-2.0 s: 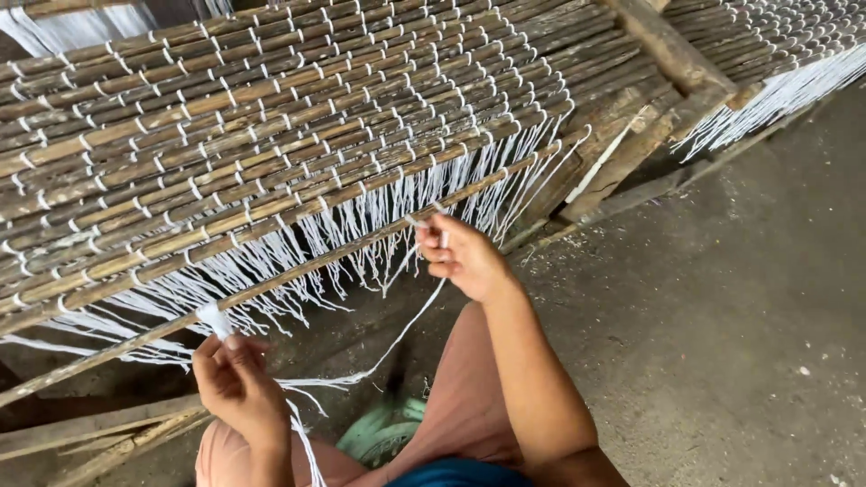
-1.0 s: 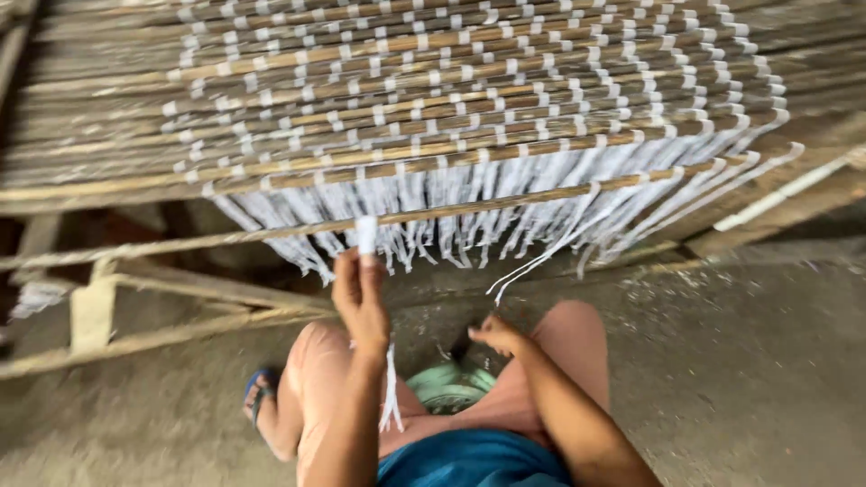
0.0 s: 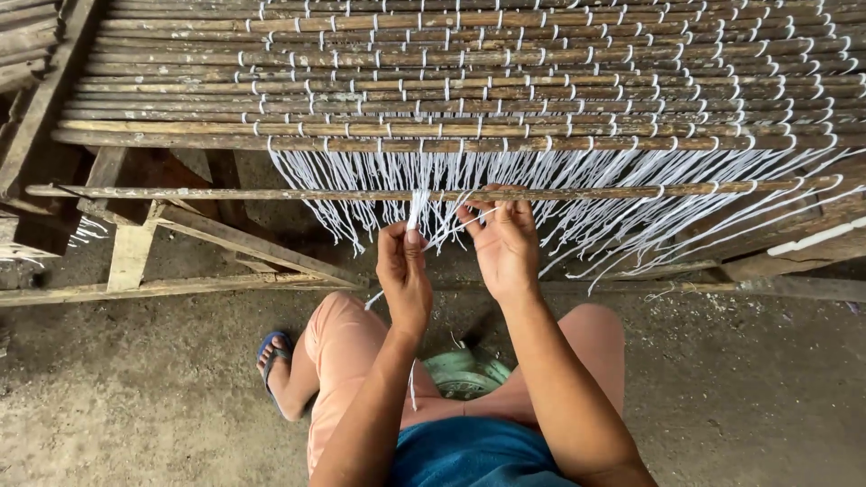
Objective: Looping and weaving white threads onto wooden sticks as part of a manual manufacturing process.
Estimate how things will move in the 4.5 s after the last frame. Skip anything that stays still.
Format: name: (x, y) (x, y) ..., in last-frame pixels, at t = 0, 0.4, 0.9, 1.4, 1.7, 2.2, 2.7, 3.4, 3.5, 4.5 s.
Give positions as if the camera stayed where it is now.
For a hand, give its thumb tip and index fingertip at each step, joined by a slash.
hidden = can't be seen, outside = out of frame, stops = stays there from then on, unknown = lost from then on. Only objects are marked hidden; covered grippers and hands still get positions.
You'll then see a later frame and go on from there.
white thread bundle: (410, 250) (413, 251) (415, 265) (402, 259) (406, 258) (408, 259) (416, 260) (380, 229) (399, 227) (406, 245)
single white thread: (476, 216) (467, 220) (471, 222) (528, 241) (570, 262) (539, 241) (524, 238) hidden hidden hidden
left hand: (407, 234)/(418, 231) (410, 235)/(420, 232) (429, 251)/(433, 254) (411, 246)/(423, 236) (417, 247)/(428, 236) (413, 247)/(431, 245) (413, 241)/(427, 243) (374, 213)/(389, 215) (407, 223)/(403, 217) (442, 242)/(437, 232)
right hand: (501, 201)/(497, 200) (444, 226)/(449, 208) (454, 227)/(455, 222) (522, 204)/(511, 198) (584, 208)/(556, 219) (505, 261)/(496, 278) (447, 284)/(440, 292) (463, 200)/(460, 204) (461, 202)/(459, 205) (456, 231)/(452, 228)

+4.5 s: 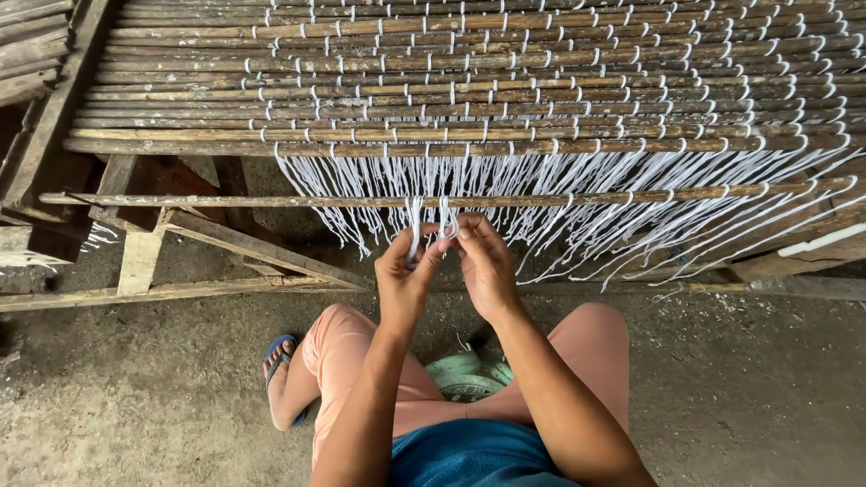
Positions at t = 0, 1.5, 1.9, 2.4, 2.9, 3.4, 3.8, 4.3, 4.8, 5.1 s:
white thread bundle: (413, 248) (418, 255) (400, 245) (412, 256) (394, 258) (385, 246) (356, 240) (379, 244) (386, 247) (394, 242)
single white thread: (448, 230) (446, 241) (450, 236) (445, 238) (440, 253) (452, 282) (456, 246) (475, 279) (479, 267) (473, 262)
left hand: (448, 245)/(443, 235) (438, 254)/(440, 254) (415, 239)/(424, 244) (431, 264)/(433, 263) (409, 262)/(415, 269) (387, 250)/(394, 263) (360, 243)/(366, 251) (384, 252)/(403, 258) (390, 255)/(402, 262) (389, 259)/(392, 242)
right hand: (462, 233)/(458, 230) (442, 242)/(446, 247) (451, 238)/(448, 244) (451, 240)/(448, 236) (438, 267)/(438, 267) (450, 297)/(435, 276) (460, 229)/(453, 209) (483, 209)/(460, 219) (510, 207)/(470, 230) (443, 302)/(452, 301)

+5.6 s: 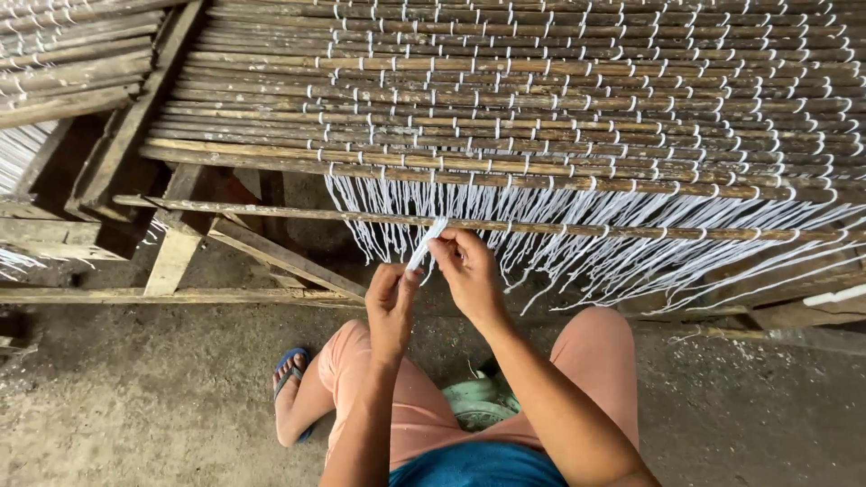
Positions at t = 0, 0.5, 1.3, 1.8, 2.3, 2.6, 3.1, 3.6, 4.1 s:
white thread bundle: (419, 254) (391, 237) (358, 229) (367, 234) (370, 236) (375, 239) (356, 231) (338, 240) (308, 233)
single white thread: hidden (452, 254) (436, 288) (436, 273) (438, 277) (425, 248) hidden hidden hidden
single white thread: hidden hidden hidden hidden hidden hidden (380, 233) (371, 228) (375, 259)
left hand: (413, 269)/(421, 272) (381, 234)/(391, 235) (349, 229)/(358, 232) (359, 235)/(368, 239) (361, 242)/(369, 241) (362, 247)/(369, 243) (343, 237)/(350, 232) (336, 249)/(340, 246) (295, 229)/(307, 226)
right hand: (428, 246)/(430, 241) (466, 234)/(453, 238) (438, 227)/(419, 236) (457, 217)/(428, 236) (433, 352)/(452, 349) (396, 292)/(392, 296) (389, 225)/(382, 227) (365, 235)/(355, 239) (396, 234)/(376, 237)

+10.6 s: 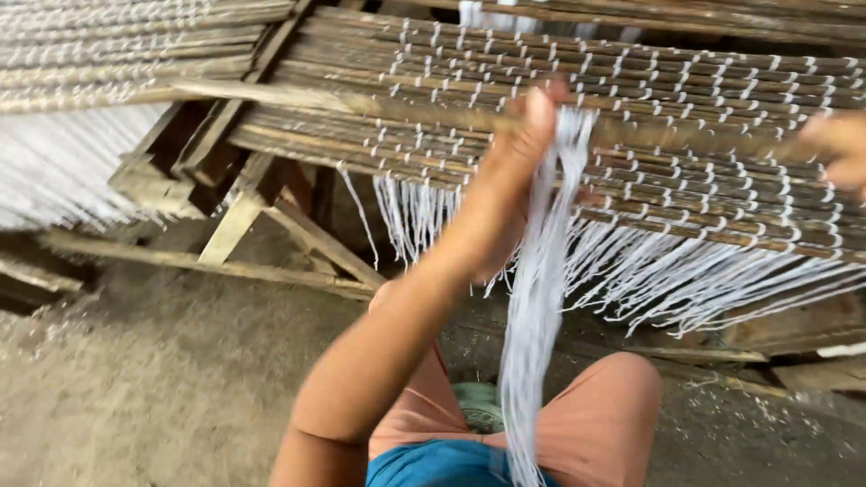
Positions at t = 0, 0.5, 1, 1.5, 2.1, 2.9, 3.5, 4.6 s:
long wooden stick: (582, 127) (559, 213) (511, 233) (510, 245) (520, 249) stops
thick white thread bundle: (539, 284) (464, 318) (455, 294) (465, 281) (505, 294) (481, 278) (474, 264) (457, 269)
single white thread: hidden hidden hidden hidden hidden (517, 239) (531, 246) (542, 278)
left hand: (536, 112)/(573, 84) (443, 192)/(474, 205) (434, 216)/(446, 212) (473, 248)/(477, 268) (503, 276)/(513, 278) (482, 263)/(490, 271) (462, 252)/(473, 252) (463, 249)/(471, 256)
right hand: (784, 199)/(775, 171) (766, 251)/(742, 224) (706, 259)/(715, 238) (692, 267)/(702, 250) (544, 273)/(532, 264) (524, 258)/(519, 256) (539, 250)/(531, 251) (532, 249)/(528, 246)

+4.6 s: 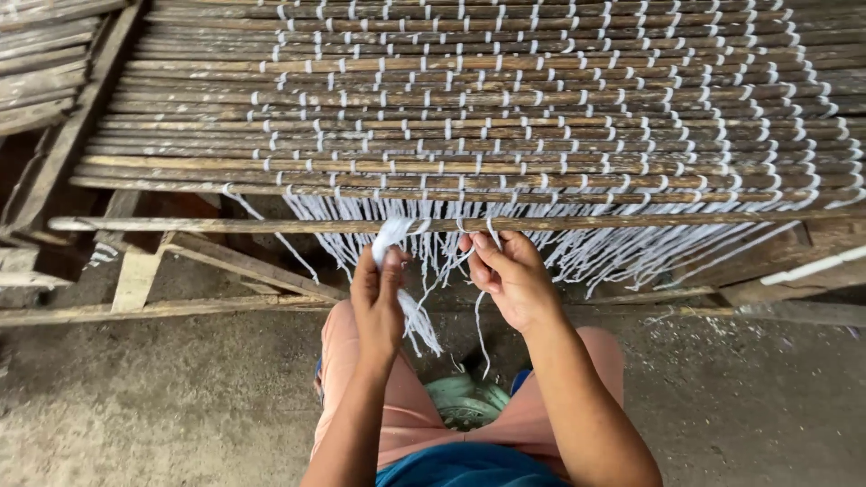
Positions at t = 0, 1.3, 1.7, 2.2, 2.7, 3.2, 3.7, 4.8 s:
thick white thread bundle: (395, 277) (383, 274) (399, 277) (394, 276) (399, 282) (381, 278) (393, 277) (365, 278)
single white thread: (480, 287) outside (721, 265) stops
single white thread: hidden hidden hidden (427, 262) (420, 263) (441, 264) (458, 277) (691, 286)
left hand: (397, 254)/(409, 259) (390, 266)/(398, 267) (398, 265)/(410, 267) (392, 258)/(410, 270) (425, 263)/(422, 263) (383, 247)/(390, 254) (407, 256)/(412, 263) (360, 261)/(378, 261)
right hand: (472, 238)/(468, 235) (794, 227)/(744, 243) (465, 327)/(466, 337) (432, 245)/(427, 236) (416, 252)/(416, 246) (454, 239)/(452, 233) (453, 256)/(447, 232) (745, 225)/(715, 247)

